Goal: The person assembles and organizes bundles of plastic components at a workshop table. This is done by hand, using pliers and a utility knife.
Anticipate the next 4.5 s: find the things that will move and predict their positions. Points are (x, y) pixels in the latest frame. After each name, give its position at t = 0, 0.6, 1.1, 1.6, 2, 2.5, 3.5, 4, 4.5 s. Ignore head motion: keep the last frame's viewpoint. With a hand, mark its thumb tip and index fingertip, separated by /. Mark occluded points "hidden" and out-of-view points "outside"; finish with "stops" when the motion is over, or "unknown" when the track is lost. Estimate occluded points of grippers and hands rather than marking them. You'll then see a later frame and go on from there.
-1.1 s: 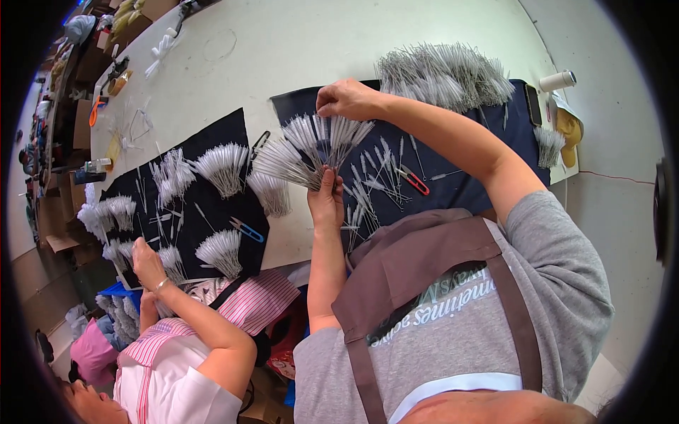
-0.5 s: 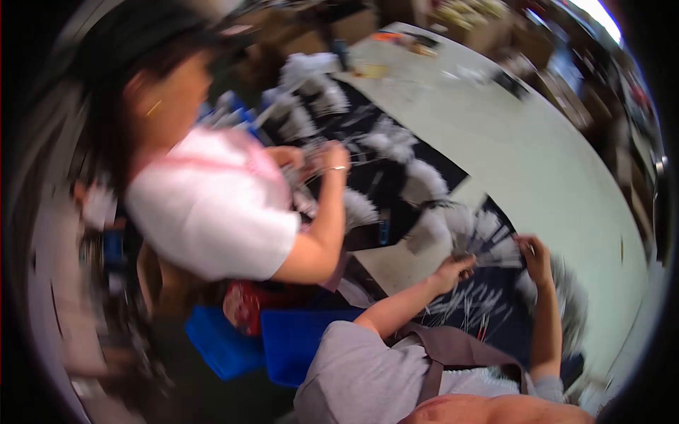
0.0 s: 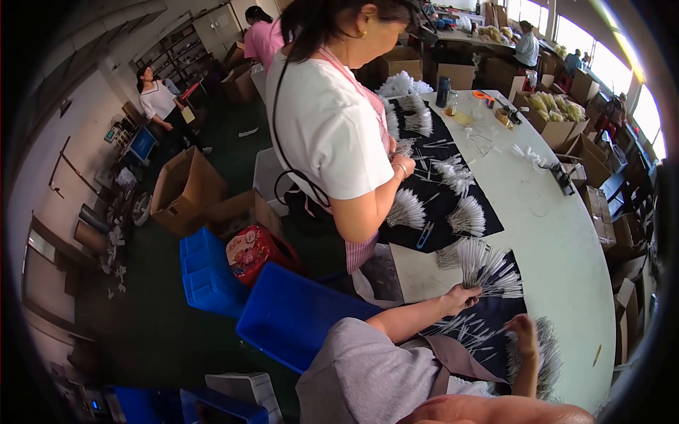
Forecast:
bundle of white wire brushes: (487, 272) (495, 284) (505, 289) (516, 282) (515, 287) (515, 287) (515, 282) (504, 274) (505, 272)
left hand: (482, 288)/(480, 291) (482, 305)/(483, 308) (494, 303)/(494, 302) (508, 296)/(508, 297) (508, 297)/(509, 300) (504, 298)/(501, 304) (503, 295)/(502, 303) (497, 298)/(500, 298) (494, 292)/(498, 288)
right hand: (511, 324)/(512, 319) (492, 297)/(488, 291) (503, 299)/(502, 295) (512, 288)/(510, 288) (509, 290)/(508, 294) (511, 290)/(510, 290) (511, 282)/(506, 278) (504, 283)/(499, 283) (507, 285)/(505, 283)

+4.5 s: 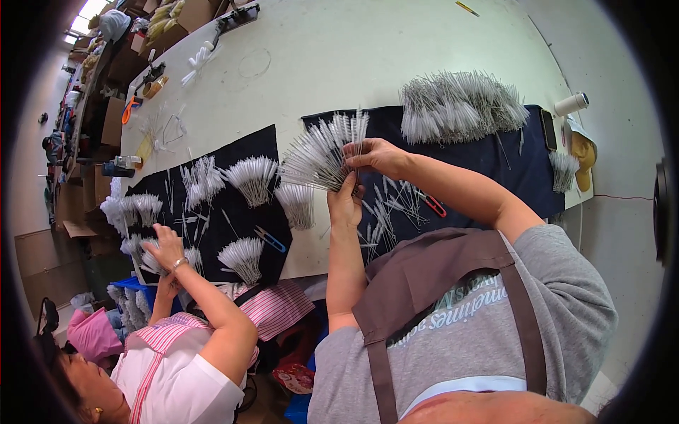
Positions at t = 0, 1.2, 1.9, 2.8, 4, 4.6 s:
bundle of white wire brushes: (329, 155) (351, 145) (349, 145) (358, 144) (353, 142) (372, 157)
left hand: (353, 174)/(349, 165) (371, 168)/(369, 156) (376, 168)/(371, 158) (359, 169)/(363, 165) (375, 172)/(376, 165) (392, 218)/(373, 198)
right hand: (347, 158)/(343, 155) (358, 157)/(359, 152) (356, 159)/(355, 155) (359, 160)/(356, 153) (359, 163)/(354, 159) (372, 179)/(366, 177)

